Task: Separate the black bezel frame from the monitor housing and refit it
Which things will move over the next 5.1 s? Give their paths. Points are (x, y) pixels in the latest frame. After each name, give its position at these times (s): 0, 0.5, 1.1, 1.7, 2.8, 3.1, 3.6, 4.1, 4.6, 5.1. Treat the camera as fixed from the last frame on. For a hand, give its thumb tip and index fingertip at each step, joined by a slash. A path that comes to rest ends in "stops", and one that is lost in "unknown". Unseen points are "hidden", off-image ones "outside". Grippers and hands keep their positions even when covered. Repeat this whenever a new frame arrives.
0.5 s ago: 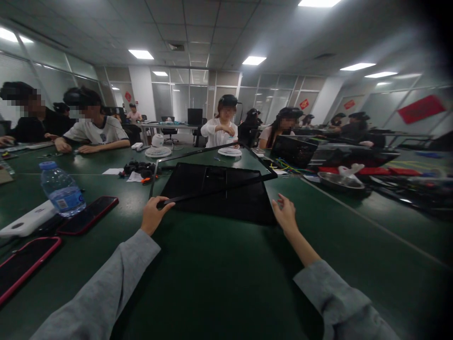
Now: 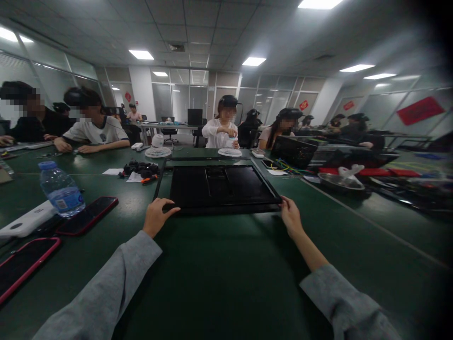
left hand: (179, 208)/(173, 204) (193, 211)/(187, 206) (193, 213)/(189, 209) (188, 208)/(180, 210) (168, 202)/(167, 197) stops

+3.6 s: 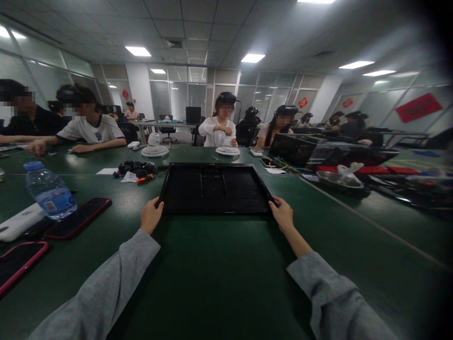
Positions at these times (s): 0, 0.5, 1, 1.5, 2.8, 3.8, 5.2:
black rectangular bezel frame: (215, 187) (215, 187) (216, 187) (216, 187) (216, 187) (215, 188) (248, 189)
black monitor housing: (215, 188) (215, 188) (216, 188) (216, 188) (216, 188) (215, 189) (248, 190)
left hand: (163, 202)/(163, 196) (163, 202)/(163, 197) (163, 202)/(163, 197) (163, 202)/(162, 197) (162, 202)/(162, 197) (160, 204)/(160, 198) (159, 201)/(152, 198)
right hand: (270, 202)/(271, 197) (270, 202)/(272, 197) (271, 202)/(272, 197) (271, 202)/(272, 197) (271, 202)/(272, 197) (271, 202)/(273, 198) (293, 208)/(300, 199)

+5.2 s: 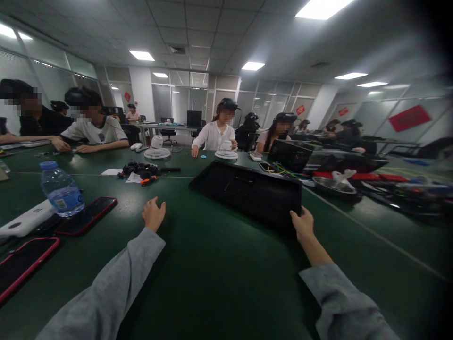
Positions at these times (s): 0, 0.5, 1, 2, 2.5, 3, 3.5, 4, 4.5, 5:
black rectangular bezel frame: (248, 192) (270, 194) (300, 196) (219, 192) (215, 197) (215, 200) (215, 201) (215, 201) (215, 201) (215, 195)
black monitor housing: (248, 193) (272, 193) (303, 194) (306, 197) (306, 197) (306, 197) (306, 197) (306, 197) (306, 197) (280, 196)
left hand: (163, 202)/(157, 198) (164, 202)/(159, 199) (164, 203)/(159, 199) (164, 198)/(164, 195) (164, 205)/(164, 198) (164, 206)/(164, 198) (164, 206)/(165, 198) (178, 207)/(177, 202) (186, 224)/(180, 218) (182, 216)/(175, 215)

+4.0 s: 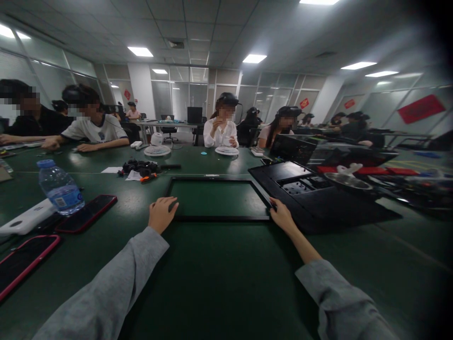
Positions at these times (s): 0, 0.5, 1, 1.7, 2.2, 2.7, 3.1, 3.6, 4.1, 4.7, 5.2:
black rectangular bezel frame: (215, 197) (215, 197) (215, 191) (208, 168) (218, 182) (219, 184) (219, 190) stops
black monitor housing: (309, 192) (309, 192) (282, 191) (243, 189) (218, 190) stops
left hand: (177, 203)/(177, 199) (186, 221)/(179, 215) (181, 213)/(174, 212) (172, 202)/(167, 202) (179, 209)/(171, 205) (181, 212)/(174, 207) (181, 212)/(175, 208) (166, 199)/(161, 193) (166, 201)/(161, 199) stops
right hand: (272, 208)/(269, 198) (296, 205)/(301, 194) unknown

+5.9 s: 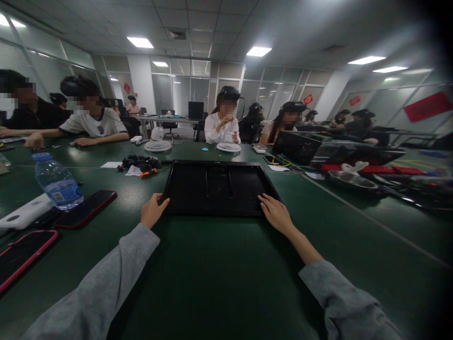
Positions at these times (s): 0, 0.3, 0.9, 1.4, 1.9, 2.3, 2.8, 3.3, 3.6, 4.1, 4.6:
left hand: (168, 198)/(162, 195) (168, 199)/(163, 195) (168, 198)/(162, 195) (172, 197)/(169, 188) (186, 206)/(189, 200) (196, 205)/(198, 198) (198, 206)/(199, 198) (203, 207)/(203, 196) stops
right hand: (263, 204)/(258, 194) (267, 206)/(254, 197) (266, 205)/(254, 198) (257, 206)/(253, 198) (252, 206)/(253, 198) (242, 206)/(240, 195) (241, 204)/(240, 192) (241, 204)/(240, 193) (242, 203)/(241, 197) stops

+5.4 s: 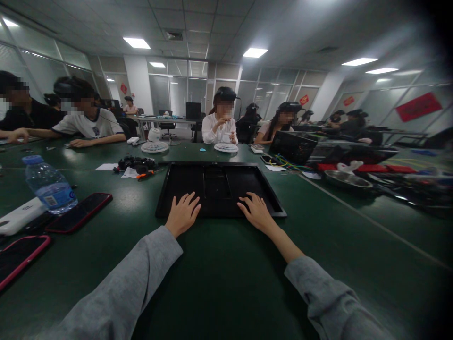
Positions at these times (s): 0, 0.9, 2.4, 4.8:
left hand: (200, 207)/(201, 198) (200, 207)/(200, 199) (200, 207)/(199, 199) (156, 196)/(152, 193)

